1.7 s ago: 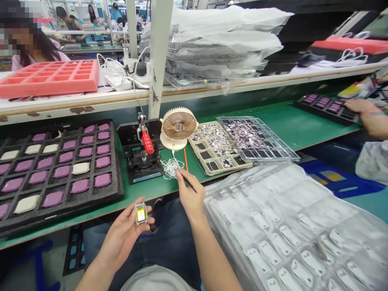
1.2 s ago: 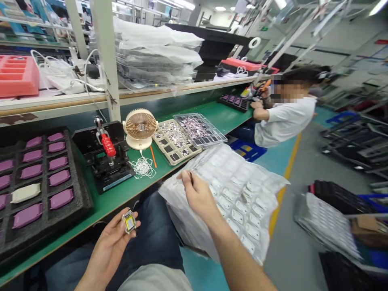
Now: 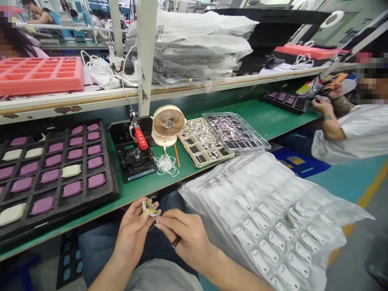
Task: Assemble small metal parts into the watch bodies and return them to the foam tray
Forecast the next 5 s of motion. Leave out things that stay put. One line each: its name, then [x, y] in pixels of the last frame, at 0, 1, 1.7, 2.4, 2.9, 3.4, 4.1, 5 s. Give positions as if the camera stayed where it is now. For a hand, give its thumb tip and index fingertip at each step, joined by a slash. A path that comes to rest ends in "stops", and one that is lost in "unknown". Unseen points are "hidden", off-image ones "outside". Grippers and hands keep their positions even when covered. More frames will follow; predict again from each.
white watch body: [149, 209] [160, 226] [179, 238] [166, 234] [159, 234] [156, 232] [152, 232] [150, 227]
black tweezers: [176, 241] [181, 239] [188, 233] [193, 228] [186, 223] [189, 229] [183, 253] [166, 241]
white watch back cover: hidden hidden [251, 203] [172, 221] [166, 224] [163, 223] [155, 231] [151, 226]
left hand: [147, 210]/[145, 199] [156, 232]/[151, 216] [174, 229]/[176, 223] [163, 231]/[167, 219] [154, 234]/[160, 219] [151, 235]/[155, 218] [152, 242]/[150, 219] [149, 225]/[146, 217]
right hand: [162, 227]/[154, 224] [161, 237]/[157, 218] [247, 204]/[250, 205] [174, 224]/[173, 226] [172, 223]/[166, 226] [166, 233]/[163, 224] [163, 241]/[156, 237] [153, 234]/[162, 242]

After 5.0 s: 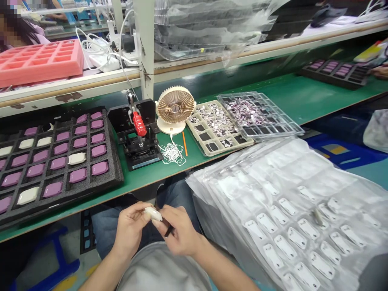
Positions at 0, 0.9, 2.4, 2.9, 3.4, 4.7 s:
white watch body: [153, 214] [149, 164] hidden hidden hidden hidden
white watch body: hidden hidden [143, 165] [98, 142] [64, 125] [64, 125]
black tweezers: [169, 229] hidden hidden hidden [72, 89] [178, 193]
white watch back cover: [153, 213] [150, 163] hidden hidden hidden hidden
left hand: [151, 212]/[149, 205] [149, 164]/[152, 160] unknown
right hand: [156, 220]/[165, 228] [145, 126]/[130, 112] [139, 172]/[138, 160] [50, 130]/[55, 122] [35, 86]/[70, 98] [168, 182]/[163, 181]

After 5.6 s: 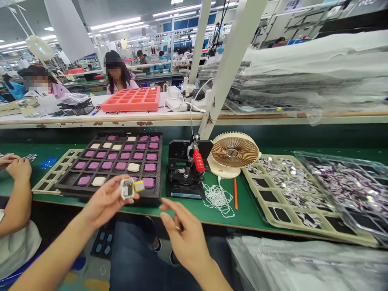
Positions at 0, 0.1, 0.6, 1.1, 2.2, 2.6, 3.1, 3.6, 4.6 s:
white watch body: [127, 188] [139, 206] [156, 217] [158, 215] [166, 222] [172, 227] [172, 229] [171, 228] [172, 234]
black tweezers: [179, 228] [168, 226] [188, 220] [185, 224] [196, 238] [210, 214] [206, 265] [201, 267] [236, 218]
left hand: [121, 188]/[128, 176] [132, 205]/[138, 195] [152, 217]/[155, 207] [157, 219]/[155, 204] [168, 218]/[167, 209] [177, 225]/[176, 217] [179, 228]/[177, 220] [178, 229]/[176, 219] [175, 230]/[177, 227]
right hand: [164, 216]/[161, 200] [154, 215]/[152, 202] [164, 215]/[165, 217] [164, 212]/[165, 218] [186, 223]/[178, 234] [208, 209]/[201, 210] [184, 245]/[179, 232] [182, 247]/[175, 234] [224, 203]/[222, 199]

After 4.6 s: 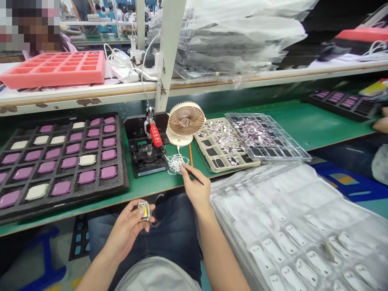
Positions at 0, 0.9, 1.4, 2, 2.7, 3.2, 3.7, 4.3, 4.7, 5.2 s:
white watch body: [144, 211] [149, 224] [155, 209] [152, 210] [146, 209] [145, 214] [143, 213] [148, 217] [168, 225] [187, 242]
black tweezers: [193, 175] [235, 155] [239, 167] [177, 230] [173, 214] [168, 215] [165, 214] [165, 228] [267, 258] [312, 264]
small metal part: hidden hidden hidden [161, 215] [155, 214] [153, 215] [150, 215] hidden hidden hidden
left hand: [145, 207]/[147, 202] [148, 221]/[148, 207] [151, 206]/[152, 196] [149, 211]/[147, 203] [149, 217]/[139, 209] [146, 220]/[137, 219] [147, 220]/[134, 220] [143, 225]/[137, 216] [165, 218]/[165, 209] [186, 237]/[187, 227]
right hand: [183, 167]/[182, 164] [232, 160]/[236, 157] [226, 165]/[224, 165] [165, 222]/[159, 217] [160, 210]/[159, 222] [158, 211]/[157, 226] [156, 213]/[153, 227] [149, 222]/[152, 228] [250, 239]/[243, 241] [281, 247]/[281, 247]

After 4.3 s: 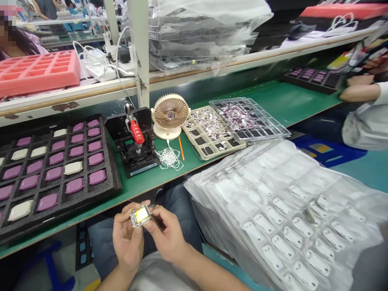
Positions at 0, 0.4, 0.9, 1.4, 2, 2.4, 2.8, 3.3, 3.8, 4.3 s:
white watch body: [141, 216] [163, 219] [181, 231] [165, 230] [157, 223] [155, 221] [153, 215] [154, 210] [146, 171] [143, 183]
black tweezers: [159, 222] [253, 231] [290, 227] [187, 218] [179, 242] [170, 244] [169, 225] [168, 205] [158, 183] [148, 161]
red toggle press lever: [136, 132] [136, 132] [136, 132] [136, 132] [136, 132] [136, 132] [136, 132] [136, 132] [135, 132] [116, 85]
white watch back cover: hidden hidden [271, 218] [170, 219] [159, 222] [157, 221] [154, 214] [155, 209] [147, 170] [143, 182]
left hand: [136, 225]/[129, 217] [159, 213]/[159, 204] [180, 227]/[181, 217] [162, 228]/[167, 216] [156, 232]/[155, 211] [156, 230]/[154, 209] [150, 214]/[148, 203] [153, 217]/[151, 200] [146, 174]/[149, 170] [140, 184]/[143, 177]
right hand: [141, 220]/[146, 225] [238, 217]/[232, 220] [264, 218]/[265, 218] [175, 216]/[172, 223] [163, 232]/[157, 225] [165, 230]/[156, 224] [157, 221]/[158, 210] [157, 206]/[163, 215] [140, 148]/[131, 131] [146, 156]/[139, 154]

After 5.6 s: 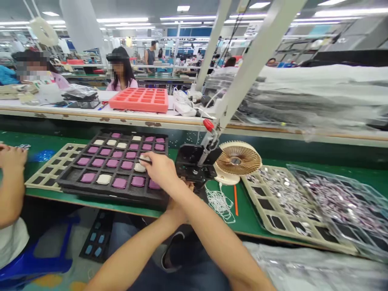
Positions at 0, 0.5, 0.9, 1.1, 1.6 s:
black tweezers: [145, 160] [176, 136] [217, 104] [208, 115] [221, 192]
red toggle press lever: [209, 125] [209, 125] [209, 125] [207, 124] [212, 163]
left hand: [198, 195]/[192, 191] [197, 201]/[199, 192] [194, 196]/[193, 182] [190, 199]/[192, 186] [179, 215]/[186, 205]
right hand: [144, 162]/[145, 157] [122, 140]/[126, 137] [204, 103]/[206, 107] [204, 115]/[208, 120] [214, 179]/[211, 170]

